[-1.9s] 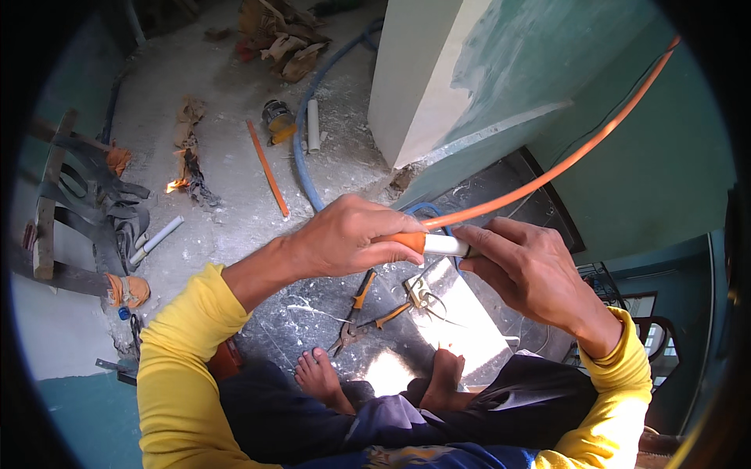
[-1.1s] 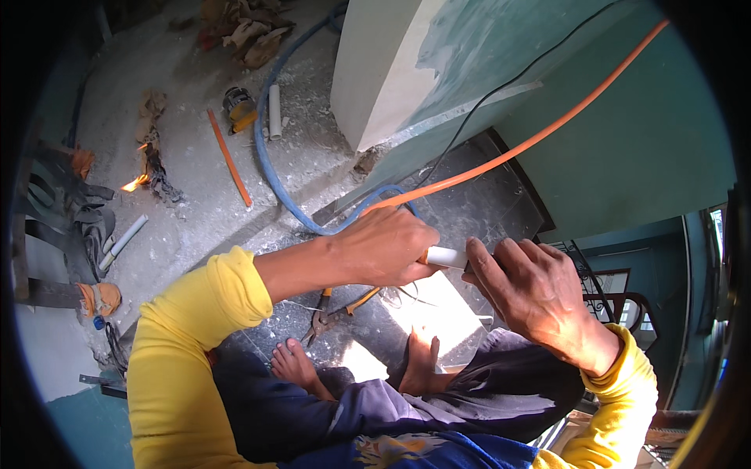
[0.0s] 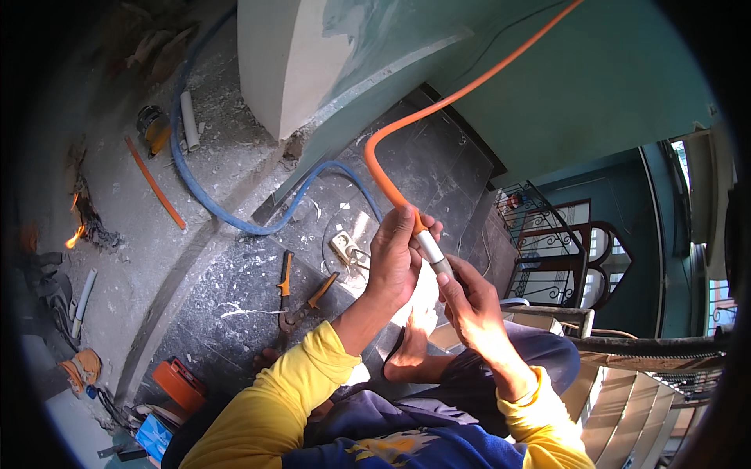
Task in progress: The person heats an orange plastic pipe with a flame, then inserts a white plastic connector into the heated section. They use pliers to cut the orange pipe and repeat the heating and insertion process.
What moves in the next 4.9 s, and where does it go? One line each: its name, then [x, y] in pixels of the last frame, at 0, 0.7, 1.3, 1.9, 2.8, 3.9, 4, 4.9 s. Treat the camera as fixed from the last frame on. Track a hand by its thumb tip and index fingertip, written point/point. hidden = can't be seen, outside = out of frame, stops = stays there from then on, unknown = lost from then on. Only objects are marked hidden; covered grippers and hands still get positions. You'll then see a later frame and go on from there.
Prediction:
long orange plastic pipe: [417, 116] [432, 110] [419, 103] [425, 112] [434, 116] [423, 106] [431, 121] [428, 114]
white and grey plastic connector: [444, 270] [433, 273] [444, 261] [432, 267] [438, 261] [419, 270] stops
left hand: [404, 211]/[416, 213] [390, 186]/[408, 201] [410, 200]/[420, 202] [385, 179]/[393, 192] [402, 205]/[425, 216] [378, 186]/[397, 198] [376, 188]/[395, 197] [379, 190]/[391, 195]
right hand: [442, 278]/[439, 265] [434, 267]/[422, 275] [443, 260]/[434, 262] [428, 268]/[426, 268] [440, 257]/[427, 270] [424, 259]/[404, 273] [419, 266]/[409, 273] [414, 261]/[411, 271]

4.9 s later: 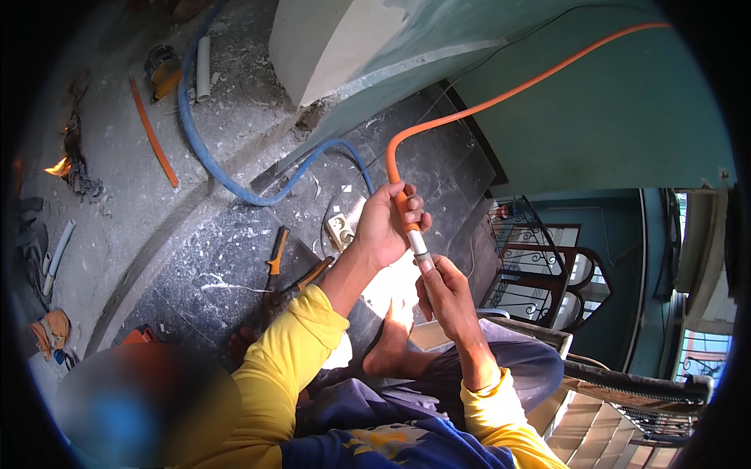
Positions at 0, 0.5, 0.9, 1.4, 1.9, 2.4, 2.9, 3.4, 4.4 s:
long orange plastic pipe: [467, 113] [483, 116] [466, 155] [453, 153] [432, 193] [397, 209] [395, 199] [391, 191] [381, 195]
white and grey plastic connector: [427, 267] [365, 259] [271, 336] [269, 318] [235, 323] [238, 334] [242, 337] [235, 333] [251, 339]
left hand: [399, 179]/[412, 188] [374, 221]/[387, 231] [303, 294]/[306, 318] [292, 319]/[272, 301] [262, 326]/[245, 316] [261, 340]/[246, 329] [265, 336]/[245, 334] [256, 326]/[243, 328] [266, 334]/[260, 324]
right hand: [423, 261]/[417, 270] [424, 249]/[424, 216] [291, 267]/[304, 256] [301, 301]/[309, 279] [294, 293]/[291, 287] [282, 326]/[273, 307] [273, 325]/[290, 306] [280, 315]/[278, 297] [278, 314]/[248, 292]

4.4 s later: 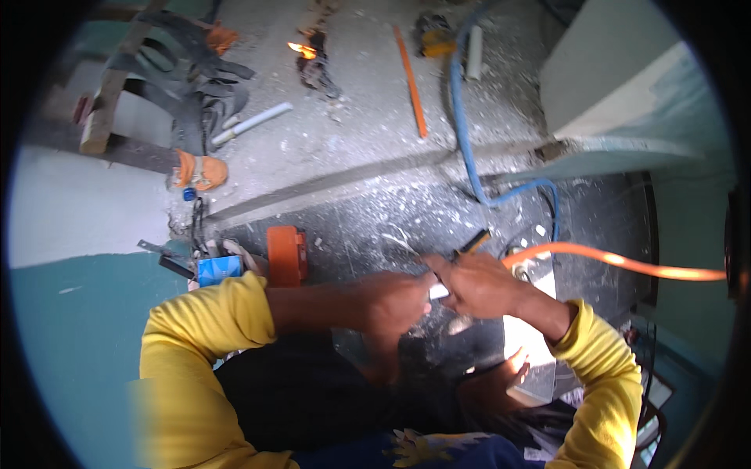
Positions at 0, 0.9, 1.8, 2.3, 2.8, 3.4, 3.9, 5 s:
long orange plastic pipe: [587, 251] [601, 219] [599, 210] [600, 212] [592, 222] [593, 231] [608, 250] [656, 215]
white and grey plastic connector: [408, 303] [420, 292] [430, 300] [419, 291] [423, 307] [403, 275] [411, 263] [466, 293]
left hand: [427, 307]/[424, 296] [430, 316]/[438, 306] [447, 319]/[455, 314] [435, 310]/[443, 303] [442, 324]/[446, 318] [431, 261]/[424, 278] [443, 248]/[438, 280] [493, 263]/[498, 301]
right hand: [444, 298]/[431, 264] [451, 261]/[467, 261] [462, 272]/[470, 267] [450, 273]/[466, 266] [455, 285]/[462, 274] [475, 274]/[469, 252] [478, 271]/[470, 254] [592, 238]/[574, 212]

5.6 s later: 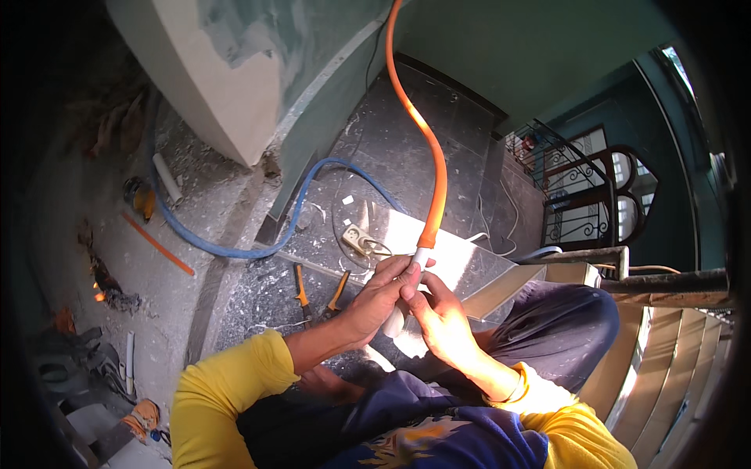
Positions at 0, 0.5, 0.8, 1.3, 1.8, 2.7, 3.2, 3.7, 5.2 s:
long orange plastic pipe: [425, 127] [469, 181] [467, 176] [469, 172] [459, 177] [467, 174] [447, 180] [452, 183] [428, 182]
white and grey plastic connector: [406, 293] [459, 312] [465, 308] [472, 306] [474, 310] [468, 308] [469, 310] [460, 314] [452, 323]
left hand: [410, 264]/[427, 265] [456, 220]/[461, 234] [453, 216]/[459, 234] [465, 253]/[472, 259] [468, 237]/[471, 243] [464, 261]/[474, 271] [465, 260]/[472, 265] [455, 240]/[458, 250] [455, 268]/[443, 286]
right hand: [404, 291]/[404, 279] [453, 313]/[463, 301] [461, 302]/[462, 303] [467, 305]/[466, 301] [470, 307]/[473, 299] [466, 299]/[466, 301] [474, 290]/[456, 299] [454, 307]/[459, 304] [453, 298]/[442, 319]

